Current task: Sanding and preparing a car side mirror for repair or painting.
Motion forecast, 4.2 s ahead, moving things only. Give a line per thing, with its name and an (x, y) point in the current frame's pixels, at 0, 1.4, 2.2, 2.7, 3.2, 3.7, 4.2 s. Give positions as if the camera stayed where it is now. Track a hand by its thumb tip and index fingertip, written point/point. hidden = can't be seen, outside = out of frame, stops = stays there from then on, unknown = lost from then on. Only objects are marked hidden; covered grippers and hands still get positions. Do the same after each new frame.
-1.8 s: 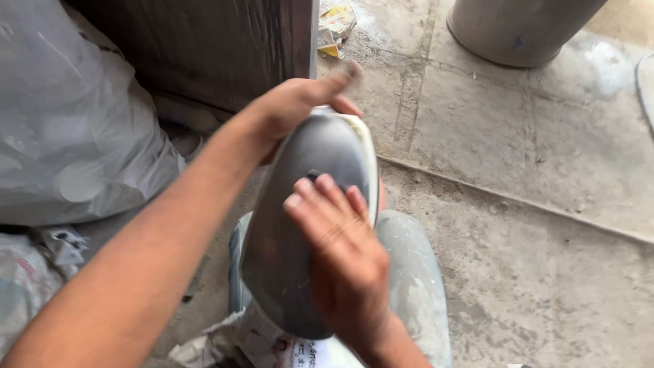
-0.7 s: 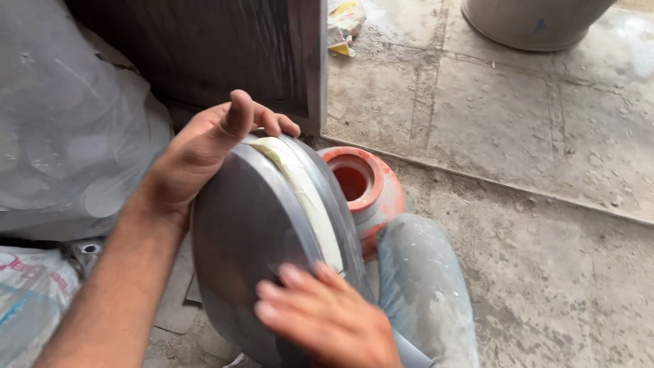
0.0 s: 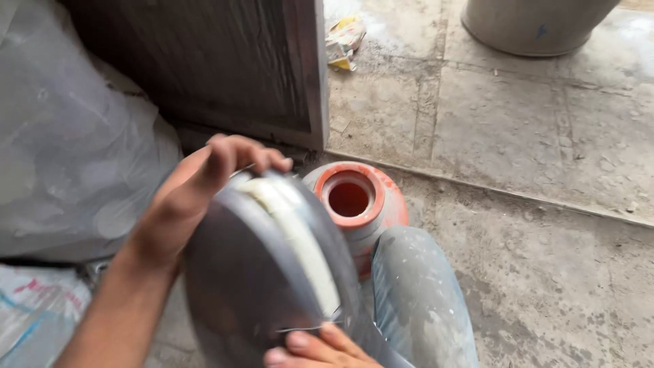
gray car side mirror with masking tape: (271, 281) (271, 284) (282, 275) (286, 278) (281, 285) (269, 288) (257, 282)
black sandpaper piece: (305, 339) hidden hidden (311, 331) (320, 306) (304, 249) (260, 224)
left hand: (217, 143)/(267, 169) (207, 95)/(286, 161) (210, 104)/(281, 155) (223, 113)/(296, 158) (208, 119)/(305, 151) (175, 122)/(294, 140) (155, 138)/(282, 137)
right hand: outside/(273, 357) (310, 349)/(300, 349) (302, 347)/(283, 340) (296, 354)/(286, 344) (298, 334)/(282, 321) (278, 289)/(245, 261) (221, 263)/(192, 233)

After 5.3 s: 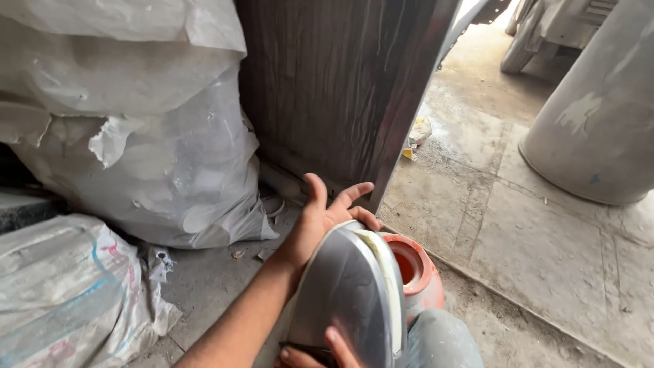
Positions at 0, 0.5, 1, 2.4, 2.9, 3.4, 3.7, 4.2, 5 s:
gray car side mirror with masking tape: (349, 307) (351, 311) (357, 314) (352, 311) (354, 315) (358, 303) (364, 301) (360, 300) (354, 300)
black sandpaper piece: hidden outside (311, 362) hidden hidden outside (333, 358) (330, 340) hidden
left hand: (307, 173)/(372, 188) (323, 171)/(378, 188) (334, 172)/(381, 194) (333, 169)/(378, 193) (336, 168)/(380, 193) (343, 171)/(376, 199) (354, 172)/(384, 202) (349, 173)/(381, 205) (351, 177)/(381, 210)

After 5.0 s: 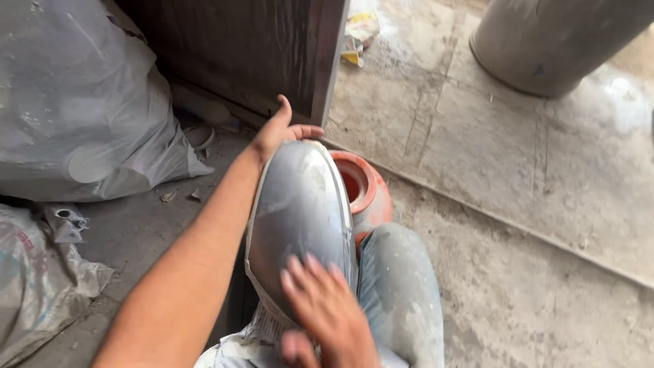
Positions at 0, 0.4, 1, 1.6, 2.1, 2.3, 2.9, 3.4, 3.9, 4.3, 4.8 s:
gray car side mirror with masking tape: (300, 233) (299, 237) (294, 245) (300, 237) (302, 239) (304, 243) (303, 253) (307, 247) (305, 248) (298, 248) (299, 246)
black sandpaper piece: hidden hidden (303, 189) hidden hidden hidden hidden hidden (284, 286) hidden hidden
left hand: (281, 96)/(322, 134) (281, 94)/(324, 132) (268, 96)/(318, 129) (262, 88)/(314, 122) (260, 90)/(314, 121) (266, 95)/(317, 124) (264, 102)/(315, 131) (262, 101)/(314, 128) (255, 109)/(309, 133) (248, 103)/(304, 132) (250, 96)/(307, 125)
right hand: (282, 337)/(290, 275) (309, 307)/(290, 278) (311, 234)/(285, 194) (301, 304)/(283, 278) (284, 306)/(262, 287) (281, 286)/(256, 268) (284, 251)/(253, 214) (268, 325)/(247, 298) (281, 295)/(264, 282) (290, 303)/(271, 278) (317, 319)/(301, 304)

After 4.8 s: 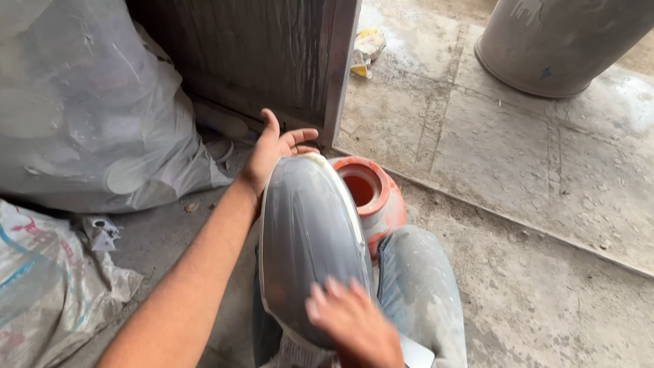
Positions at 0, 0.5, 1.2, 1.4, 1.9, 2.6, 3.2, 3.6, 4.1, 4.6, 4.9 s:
gray car side mirror with masking tape: (313, 250) (314, 244) (317, 248) (317, 248) (319, 245) (318, 240) (290, 269) (254, 302) (320, 255) (404, 224) (376, 224)
black sandpaper piece: hidden hidden hidden hidden hidden (290, 255) (414, 336) (339, 256) (392, 273) (442, 288) (431, 247)
left hand: (262, 110)/(316, 135) (268, 109)/(317, 137) (281, 111)/(323, 138) (279, 109)/(323, 134) (253, 116)/(325, 128) (204, 141)/(313, 130) (195, 242)/(234, 175) (111, 291)/(150, 251) (266, 262)/(295, 203) (364, 170)/(427, 189) (355, 169)/(412, 189)
right hand: (333, 320)/(316, 305) (328, 345)/(312, 326) (344, 331)/(321, 313) (343, 295)/(312, 267) (339, 321)/(322, 298) (313, 303)/(294, 275) (433, 339)/(420, 321) (349, 255)/(329, 244) (362, 268)/(346, 266) (458, 295)/(444, 273) (429, 264)/(407, 243)

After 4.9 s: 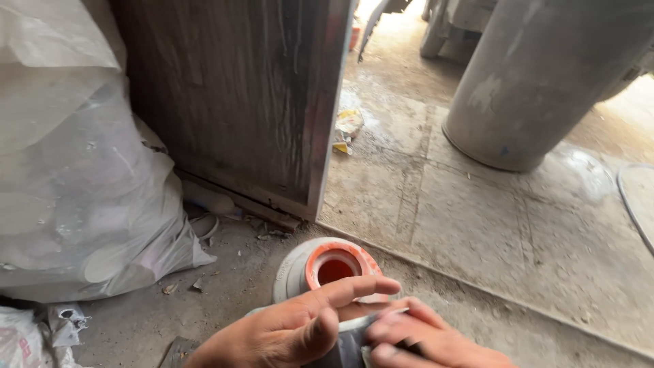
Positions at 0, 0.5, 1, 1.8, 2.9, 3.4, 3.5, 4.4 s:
gray car side mirror with masking tape: (347, 348) (363, 338) (344, 344) (350, 264) (317, 310) (311, 323) (317, 319) (303, 331)
black sandpaper piece: (407, 348) (424, 300) (463, 322) hidden (413, 258) (377, 300) (387, 320) hidden
left hand: (323, 309)/(383, 293) (325, 301)/(381, 292) (328, 282)/(363, 300) (338, 244)/(352, 265) (348, 239)/(356, 272) (355, 233)/(344, 268) (356, 235)/(340, 270) (353, 238)/(348, 273)
right hand: (405, 366)/(382, 343) (439, 329)/(411, 323) (469, 331)/(491, 299) (317, 277)/(316, 275) (418, 252)/(421, 230) (363, 332)/(357, 294) (360, 339)/(361, 307) (351, 337)/(351, 337)

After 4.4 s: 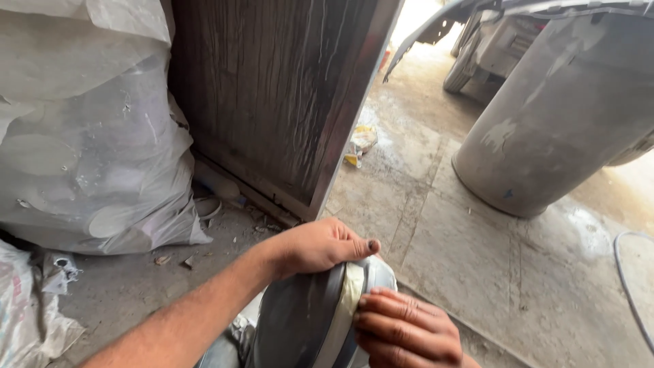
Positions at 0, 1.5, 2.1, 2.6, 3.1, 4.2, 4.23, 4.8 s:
gray car side mirror with masking tape: (315, 322) (323, 326) (331, 318) (339, 313) (345, 303) stops
black sandpaper piece: hidden (359, 366) (370, 365) (377, 364) (350, 367) outside outside outside
left hand: (377, 245)/(364, 277) (377, 239)/(336, 258) (387, 230)/(377, 240) (396, 226)/(371, 248) (400, 217)/(378, 244) stops
right hand: (361, 336)/(361, 336) (369, 341)/(364, 339) (363, 358)/outside outside outside/(347, 357) outside/(321, 360) outside/(322, 366) outside

